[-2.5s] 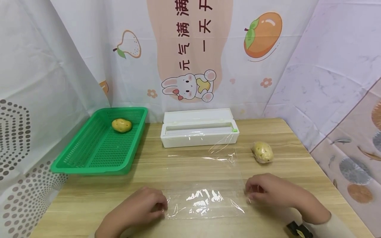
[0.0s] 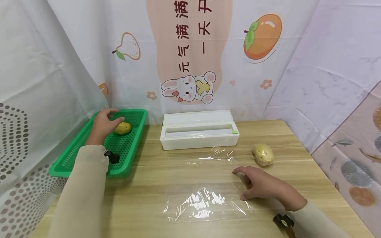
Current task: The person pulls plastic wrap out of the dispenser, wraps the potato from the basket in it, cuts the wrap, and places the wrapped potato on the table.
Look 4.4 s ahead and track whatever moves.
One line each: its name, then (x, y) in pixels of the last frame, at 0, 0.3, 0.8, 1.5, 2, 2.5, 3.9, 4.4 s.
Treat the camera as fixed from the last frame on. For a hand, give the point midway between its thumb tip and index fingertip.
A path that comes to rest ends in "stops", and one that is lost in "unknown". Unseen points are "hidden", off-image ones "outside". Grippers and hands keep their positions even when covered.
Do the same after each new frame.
yellow potato: (123, 128) (123, 128) (123, 127) (125, 128) (126, 130) (125, 129) (130, 104) (152, 121)
left hand: (118, 115) (117, 119) (118, 127) (116, 128) (118, 129) (119, 127) (124, 101) (146, 121)

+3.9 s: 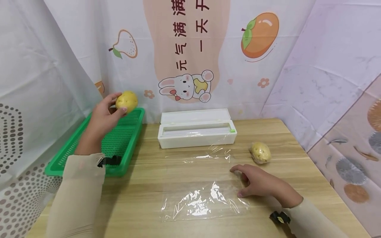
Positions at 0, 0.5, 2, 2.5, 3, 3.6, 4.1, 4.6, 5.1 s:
yellow potato: (127, 102) (149, 119) (201, 184) stops
left hand: (121, 100) (143, 119) (197, 186) (199, 188) (199, 187) (190, 185) (174, 213) (168, 220) (165, 220)
right hand: (234, 185) (234, 185) (234, 184) (233, 184) (234, 185) (234, 184) (236, 191) (239, 219) (240, 215)

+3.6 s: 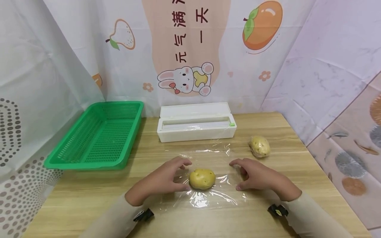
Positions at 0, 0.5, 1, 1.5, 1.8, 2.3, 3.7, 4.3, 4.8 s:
clear plastic wrap sheet: (201, 173) (201, 173) (201, 173) (202, 172) (201, 170) (201, 166) (200, 161) stops
yellow potato: (202, 178) (202, 178) (202, 178) (202, 178) (202, 178) (202, 178) (201, 174) stops
left hand: (189, 179) (174, 205) (168, 213) (165, 212) (165, 208) (167, 190) (166, 171) (170, 172) (172, 175)
right hand: (233, 178) (235, 184) (238, 212) (239, 207) (239, 201) (238, 183) (234, 170) (229, 168) (226, 171)

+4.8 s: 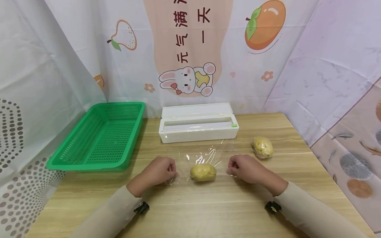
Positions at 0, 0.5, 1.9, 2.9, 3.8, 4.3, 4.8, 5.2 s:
yellow potato: (203, 173) (203, 172) (204, 172) (204, 175) (204, 182) (204, 182) (203, 177) (202, 174)
left hand: (173, 176) (173, 174) (169, 183) (174, 182) (181, 190) (193, 191) (195, 183) (196, 179)
right hand: (229, 172) (229, 173) (231, 176) (231, 178) (229, 186) (213, 194) (211, 184) (208, 178)

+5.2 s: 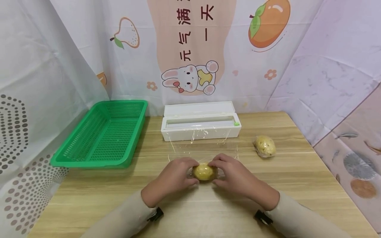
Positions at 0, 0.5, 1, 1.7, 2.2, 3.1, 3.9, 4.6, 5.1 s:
clear plastic wrap sheet: (202, 154) (204, 154) (205, 154) (203, 151) (200, 149) (201, 148) (202, 147) (219, 148) (219, 148)
yellow potato: (204, 172) (205, 169) (205, 168) (205, 165) (203, 162) (203, 159) (203, 158) (210, 159) (210, 159)
left hand: (198, 177) (198, 173) (198, 169) (196, 164) (195, 161) (192, 163) (193, 161) (201, 140) (207, 130)
right hand: (210, 176) (209, 173) (208, 172) (208, 166) (207, 165) (207, 163) (212, 155) (231, 122) (231, 124)

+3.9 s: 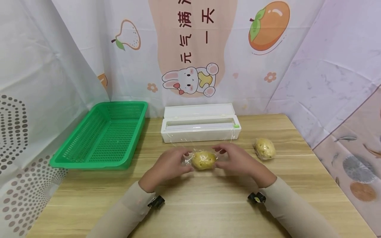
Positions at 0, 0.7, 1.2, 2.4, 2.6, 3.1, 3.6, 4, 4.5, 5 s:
clear plastic wrap sheet: (203, 149) (220, 150) stops
left hand: (192, 162) (201, 142) (207, 132) (222, 127) (230, 127) (237, 126) (235, 128) (236, 128) (235, 128) (233, 128)
right hand: (212, 157) (231, 124) (231, 126) (231, 126) stops

